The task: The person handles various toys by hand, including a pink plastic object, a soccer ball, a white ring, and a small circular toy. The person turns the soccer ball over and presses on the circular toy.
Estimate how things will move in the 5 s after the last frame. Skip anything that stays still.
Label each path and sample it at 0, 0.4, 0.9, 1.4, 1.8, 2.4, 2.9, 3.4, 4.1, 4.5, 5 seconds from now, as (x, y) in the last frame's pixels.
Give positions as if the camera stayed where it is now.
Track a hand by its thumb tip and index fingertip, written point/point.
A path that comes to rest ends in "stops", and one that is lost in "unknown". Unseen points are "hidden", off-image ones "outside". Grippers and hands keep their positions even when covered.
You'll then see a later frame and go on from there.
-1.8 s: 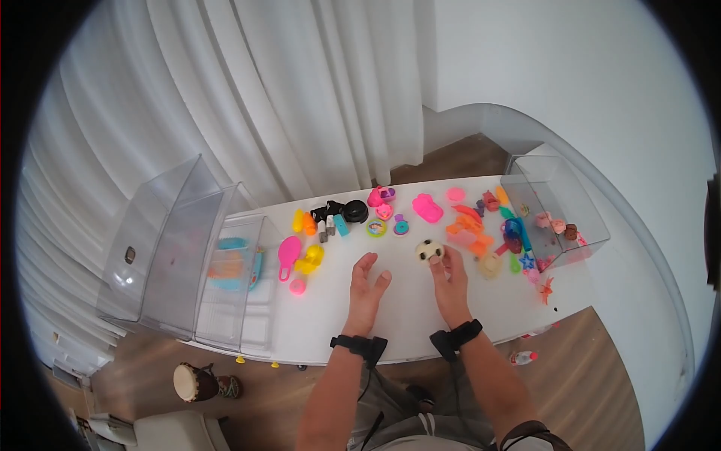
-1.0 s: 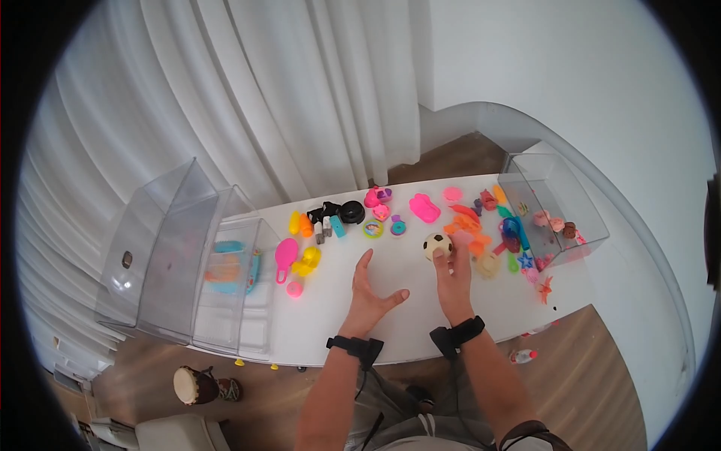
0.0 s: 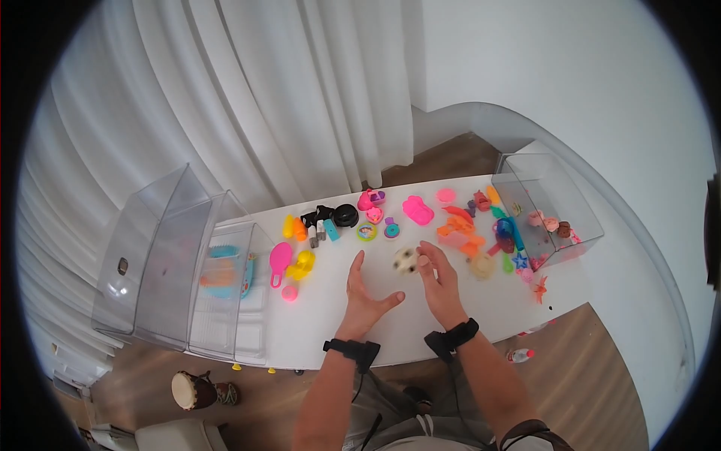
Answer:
small black and white soccer ball: (407, 260) (385, 279) (380, 278) (388, 274) (379, 283) (420, 258) (385, 279) (394, 281) (382, 283) (398, 273) (387, 281)
left hand: (403, 295)/(361, 253) (400, 294)/(379, 265) (400, 293)/(366, 259) (399, 294)/(378, 266) (400, 290)/(372, 265) (401, 294)/(371, 262) (402, 294)/(377, 264) (399, 292)/(378, 268) (401, 296)/(378, 270) (403, 296)/(379, 262) (401, 295)/(383, 267)
right hand: (420, 259)/(427, 245) (398, 275)/(401, 261) (420, 261)/(422, 249) (384, 286)/(395, 261) (410, 268)/(413, 255) (418, 258)/(427, 247) (384, 284)/(391, 268) (403, 272)/(406, 260) (411, 270)/(410, 256) (400, 277)/(403, 263) (395, 283)/(401, 267)

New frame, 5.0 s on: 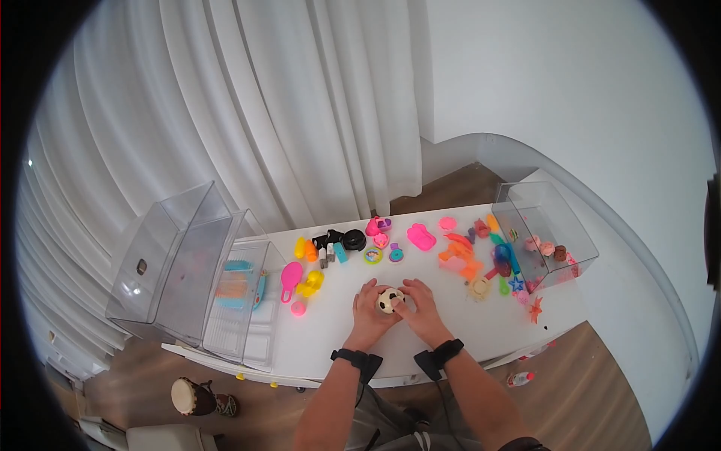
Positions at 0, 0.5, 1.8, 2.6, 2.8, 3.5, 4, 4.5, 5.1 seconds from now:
small black and white soccer ball: (390, 300) (395, 299) (388, 301) (392, 300) (411, 288) (410, 289) (393, 300) stops
right hand: (397, 302)/(403, 287) (404, 294)/(408, 284) (406, 293)/(408, 283) (401, 298)/(404, 289) (409, 291)/(409, 283) (411, 289)/(411, 282) (399, 301)/(404, 291) stops

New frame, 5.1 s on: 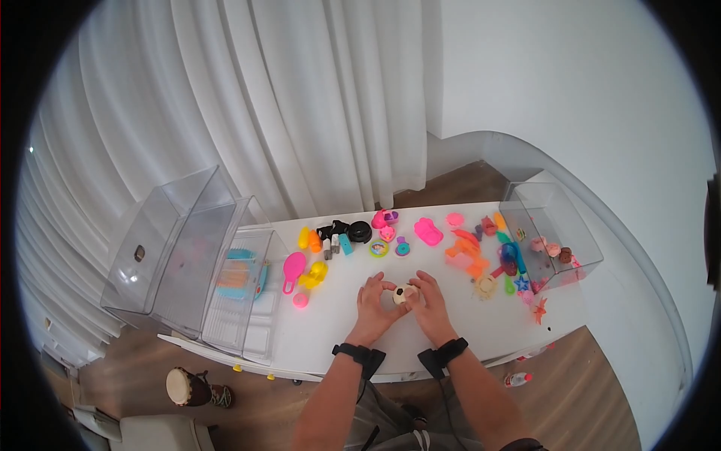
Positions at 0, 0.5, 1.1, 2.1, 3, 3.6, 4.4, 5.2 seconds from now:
right hand: (408, 291)/(412, 281) (413, 289)/(411, 281) (421, 284)/(420, 275) (405, 294)/(408, 285) (420, 285)/(419, 280) (415, 288)/(415, 281) (411, 286)/(409, 283) (404, 295)/(405, 294)

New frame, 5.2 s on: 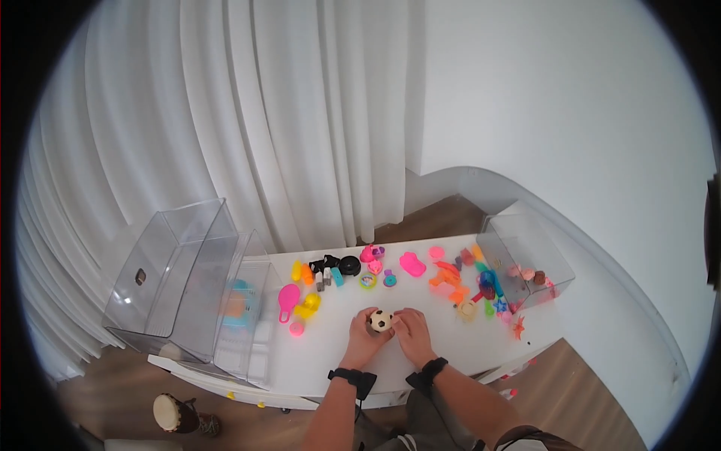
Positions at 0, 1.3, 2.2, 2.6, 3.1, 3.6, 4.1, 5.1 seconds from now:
small black and white soccer ball: (381, 320) (375, 317) (363, 312) (383, 320) (371, 322) (409, 304) (395, 311) (385, 320)
left hand: (392, 329)/(377, 311) (386, 327)/(370, 308) (374, 316)/(358, 307) (366, 316)/(361, 305) (386, 330)/(362, 305) (395, 332)/(366, 305) (393, 333)/(370, 308) (392, 330)/(375, 316)
right hand: (395, 321)/(396, 320) (399, 321)/(398, 319) (400, 305)/(395, 307) (381, 320)/(392, 302) (398, 310)/(395, 302) (414, 302)/(412, 296) (396, 311)/(400, 301) (394, 314)/(396, 304)

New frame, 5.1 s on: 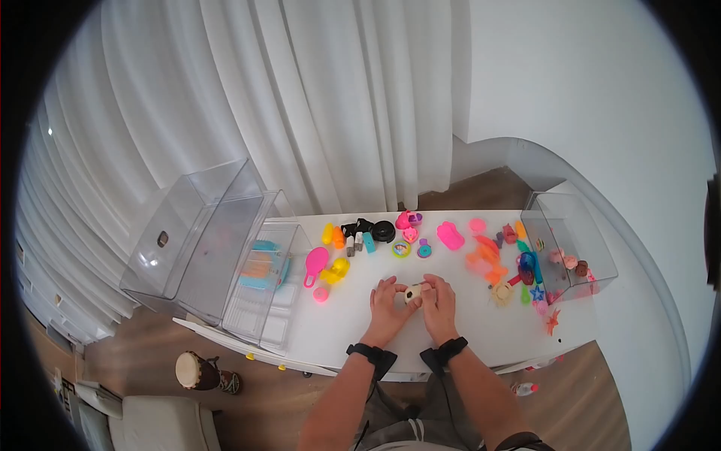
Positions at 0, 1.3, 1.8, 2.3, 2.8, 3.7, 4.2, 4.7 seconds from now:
left hand: (420, 306)/(404, 288) (416, 309)/(399, 278) (421, 307)/(395, 277) (406, 288)/(393, 279) (418, 309)/(406, 279) stops

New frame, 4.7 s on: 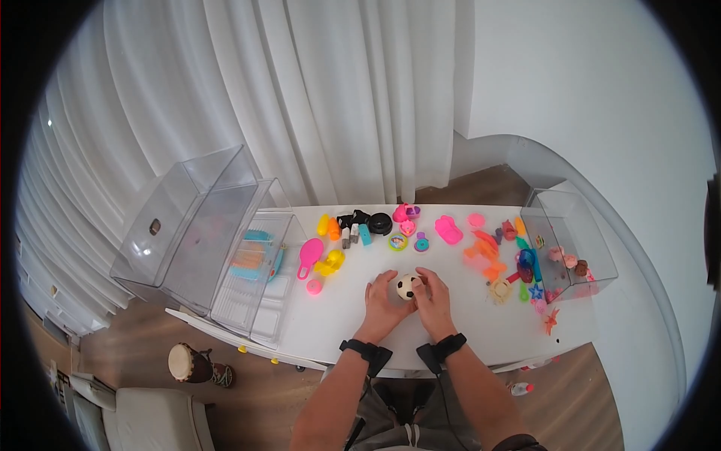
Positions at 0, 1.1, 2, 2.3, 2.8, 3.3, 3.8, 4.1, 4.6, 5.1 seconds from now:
left hand: (417, 301)/(397, 274) (415, 300)/(393, 269) (413, 302)/(396, 276) (414, 302)/(396, 276) (415, 303)/(398, 278) (410, 301)/(396, 272) (405, 289)/(391, 275) (403, 287)/(397, 276) (385, 278)/(395, 276) (384, 275)/(395, 276)
right hand: (416, 280)/(417, 271) (411, 286)/(420, 267) (407, 286)/(418, 269) (410, 286)/(418, 270) (420, 280)/(415, 276) (418, 284)/(417, 274) (403, 294)/(418, 268) stops

